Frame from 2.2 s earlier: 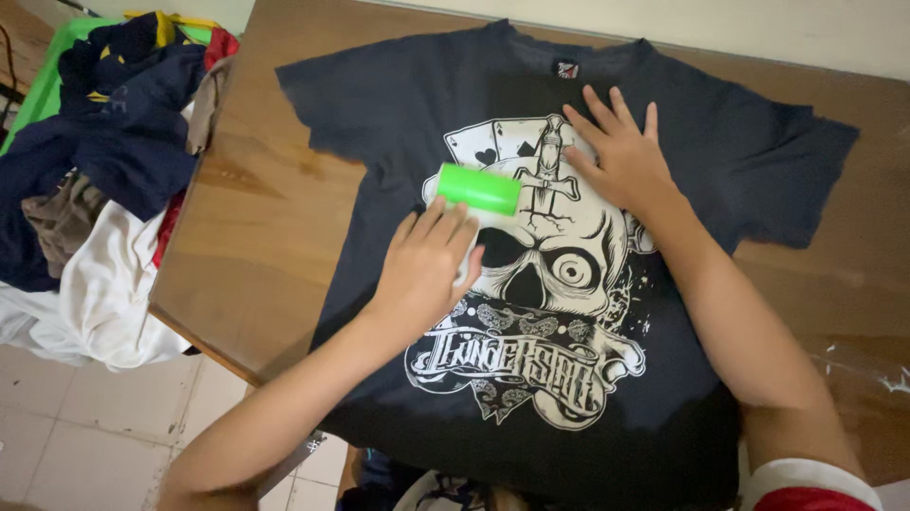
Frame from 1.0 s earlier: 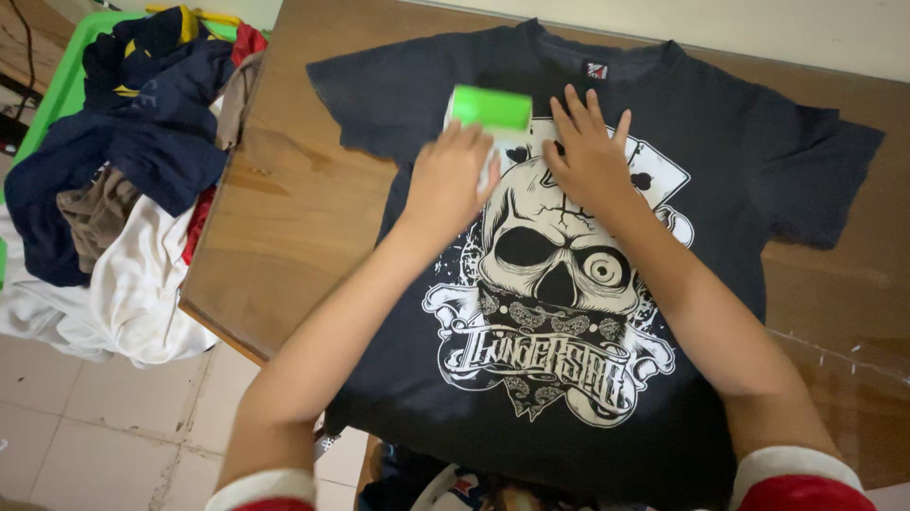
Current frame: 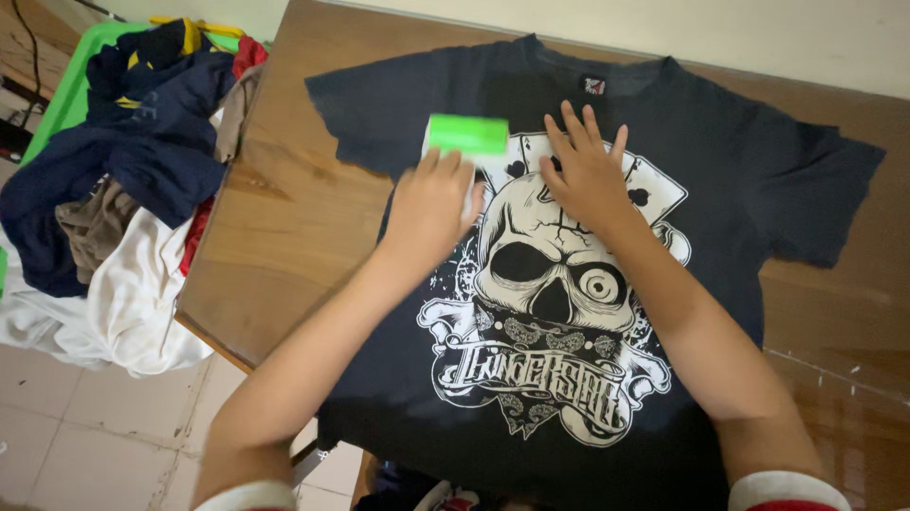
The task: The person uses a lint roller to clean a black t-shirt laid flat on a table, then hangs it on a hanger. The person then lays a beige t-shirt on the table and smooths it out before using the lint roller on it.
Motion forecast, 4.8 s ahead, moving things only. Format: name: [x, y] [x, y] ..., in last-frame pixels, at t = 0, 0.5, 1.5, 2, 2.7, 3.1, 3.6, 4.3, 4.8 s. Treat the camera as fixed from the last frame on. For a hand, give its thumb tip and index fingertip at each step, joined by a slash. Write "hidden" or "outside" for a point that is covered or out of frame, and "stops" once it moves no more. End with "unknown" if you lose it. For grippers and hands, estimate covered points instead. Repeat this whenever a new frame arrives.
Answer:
green lint roller with white handle: [465, 145] [462, 110] [433, 134] [407, 87] [395, 138] [404, 97] [412, 93] [418, 150] [384, 75]
left hand: [478, 192]/[462, 186] [474, 154]/[462, 147] [444, 182]/[431, 167] [422, 119]/[408, 114] [416, 186]/[402, 160] [382, 135]/[370, 95] [365, 159]/[358, 106] [357, 111]/[347, 72] [351, 107]/[336, 64]
right hand: [544, 163]/[549, 119] [545, 161]/[549, 117] [550, 160]/[556, 117] [552, 161]/[557, 117] [552, 160]/[556, 117] [551, 159]/[556, 115] [439, 176]/[403, 159] [437, 171]/[430, 167] [387, 110]/[378, 104]

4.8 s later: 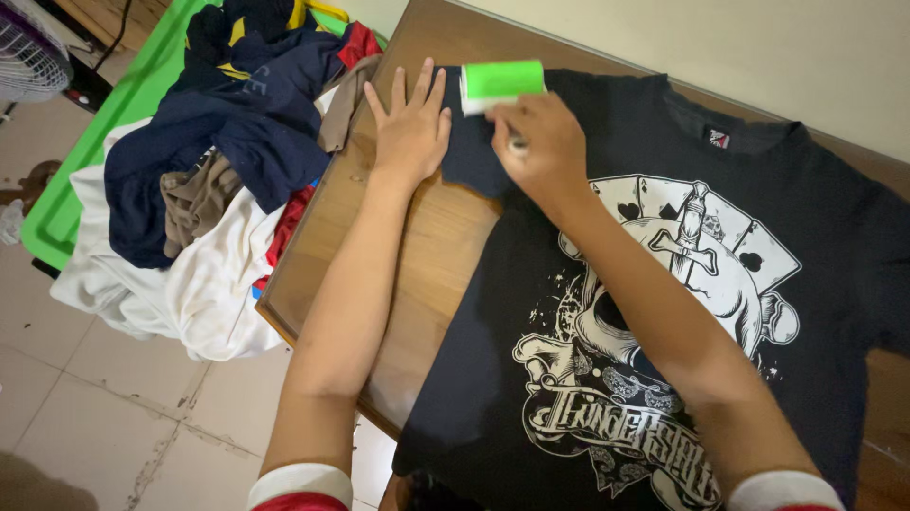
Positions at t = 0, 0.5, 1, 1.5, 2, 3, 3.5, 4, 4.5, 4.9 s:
green lint roller with white handle: [503, 89] [510, 131] [516, 152] [503, 79] [532, 190] [572, 128] [579, 144] [591, 137] [619, 116] [632, 136]
left hand: [446, 114]/[440, 71] [442, 109]/[429, 66] [443, 111]/[432, 68] [441, 109]/[431, 65] [457, 114]/[444, 67] [490, 195]/[478, 91] [490, 157]/[477, 93] [486, 162]/[476, 95] stops
right hand: [499, 124]/[493, 117] [513, 168]/[507, 155] [515, 193]/[509, 181] [498, 120]/[498, 90] [527, 246]/[525, 219] [574, 173]/[560, 158] [584, 199]/[566, 177] [584, 186]/[576, 173] [629, 175]/[607, 145] [637, 200]/[617, 166]

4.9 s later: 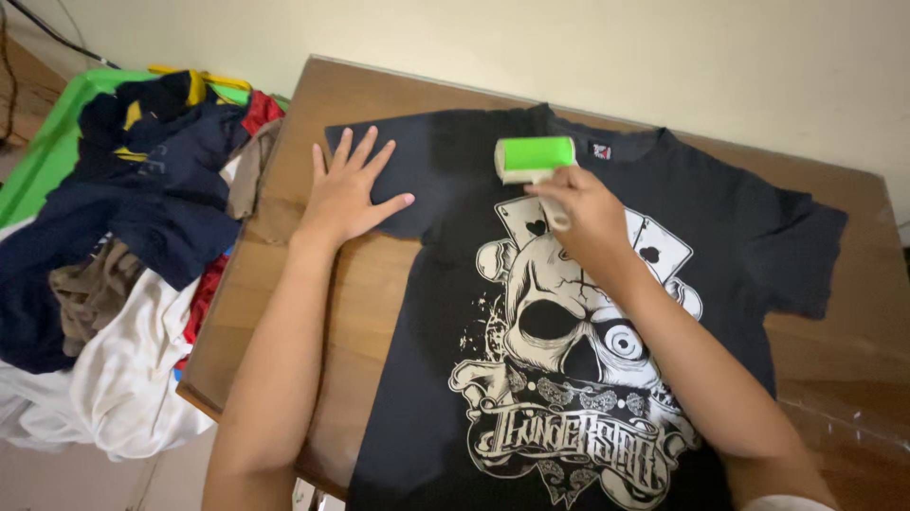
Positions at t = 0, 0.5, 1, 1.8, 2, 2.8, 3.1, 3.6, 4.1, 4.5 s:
green lint roller with white handle: [537, 162] [461, 153] [471, 201] [455, 224] [446, 190] [447, 215] [412, 158] [416, 211] [400, 143] [439, 250]
left hand: [410, 202]/[389, 141] [367, 157]/[352, 119] [368, 156]/[353, 123] [365, 160]/[353, 127] [364, 164]/[357, 128] [362, 156]/[349, 124] [362, 160]/[352, 127] [366, 161]/[355, 128] [363, 156]/[353, 123] [393, 157]/[381, 118]
right hand: [554, 217]/[529, 190] [490, 190]/[462, 181] [519, 247]/[477, 232] [500, 266]/[461, 250] [488, 224]/[452, 194] [493, 254]/[457, 229] [447, 189]/[422, 170] [452, 244]/[429, 223] [429, 183]/[407, 161] [484, 280]/[454, 257]

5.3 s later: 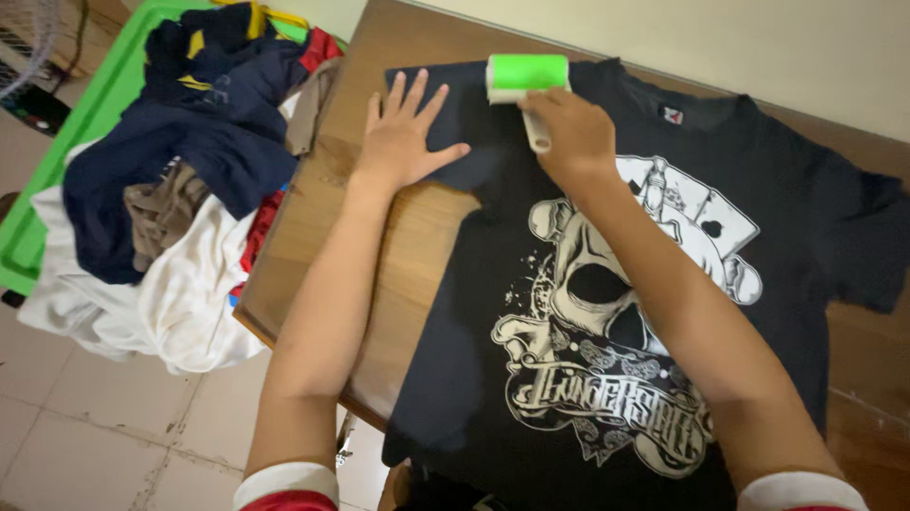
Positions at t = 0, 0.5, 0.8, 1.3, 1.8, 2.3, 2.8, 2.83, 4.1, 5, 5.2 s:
green lint roller with white handle: [528, 84] [596, 249] [601, 248] [601, 248] [601, 248] [601, 248] [601, 248] [601, 248] [711, 251] [824, 404] [813, 285]
black t-shirt with skull print: [634, 287] [634, 287] [634, 287] [619, 286] [629, 282] [665, 314] stops
left hand: [466, 152]/[442, 84] [448, 146]/[426, 84] [465, 133]/[460, 82] [538, 128]/[517, 71] [537, 130]/[513, 74] [516, 171]/[512, 119] [493, 448]/[495, 347] [491, 452]/[494, 349] [579, 460]/[586, 367] [668, 311]/[687, 258] [668, 312]/[685, 258]
right hand: [539, 137]/[523, 104] [632, 323]/[607, 279] [765, 231]/[799, 183] [843, 186]/outside [846, 178]/[907, 157] [853, 253]/[868, 220] [725, 469]/[756, 411] [724, 471]/[755, 412] [709, 296]/[709, 261] [800, 458]/[800, 416] [793, 322]/[792, 296]

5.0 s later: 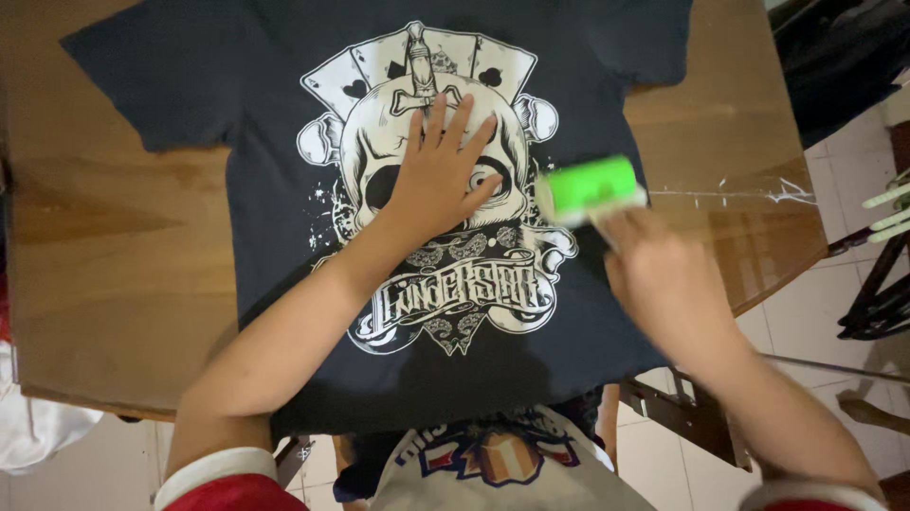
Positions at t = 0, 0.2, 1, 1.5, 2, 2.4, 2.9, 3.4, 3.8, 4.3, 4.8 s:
green lint roller with white handle: [594, 197] [564, 92] [555, 95] [543, 78] [560, 91] [582, 136] [600, 174] [611, 204] [620, 249] [576, 78] [614, 282]
left hand: [496, 178]/[490, 119] [497, 180]/[489, 120] [496, 177]/[480, 111] [494, 190]/[489, 124] [494, 184]/[490, 118] [493, 182]/[489, 116] [483, 156]/[476, 101] [477, 161]/[468, 109] [487, 175]/[474, 113] stops
right hand: [619, 259]/[609, 222] [586, 141]/[578, 117] [582, 139]/[566, 116] [584, 131]/[568, 116] [590, 124]/[575, 119] [596, 181]/[588, 161] [620, 212]/[608, 192] [632, 260]/[619, 233] [645, 307]/[629, 277] [582, 111]/[573, 93] [627, 340]/[618, 311]

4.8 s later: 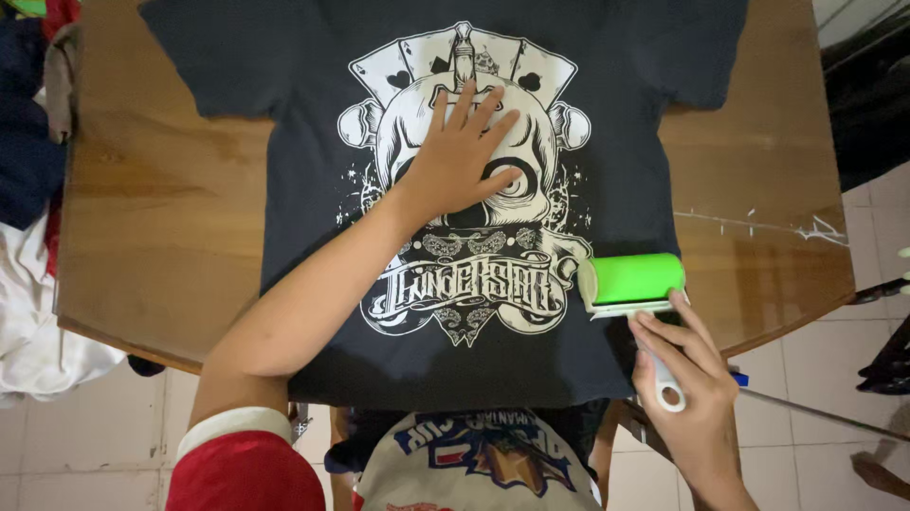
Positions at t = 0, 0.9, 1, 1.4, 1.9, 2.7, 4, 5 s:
green lint roller with white handle: [634, 290] [602, 119] [608, 175] [622, 338] [576, 103] [590, 341] [588, 269] [577, 295]
left hand: [518, 174]/[514, 112] [521, 174]/[516, 111] [520, 175]/[517, 111] [511, 158]/[507, 105] [492, 139]/[480, 84] [485, 136]/[477, 85] [484, 132]/[480, 84] [475, 132]/[471, 84]
right hand: [640, 350]/[634, 321] [605, 173]/[603, 143] [616, 229]/[609, 199] [645, 402]/[631, 358] [588, 134]/[581, 110] [607, 407]/[595, 363] [609, 316]/[594, 288] [591, 349]/[582, 313]

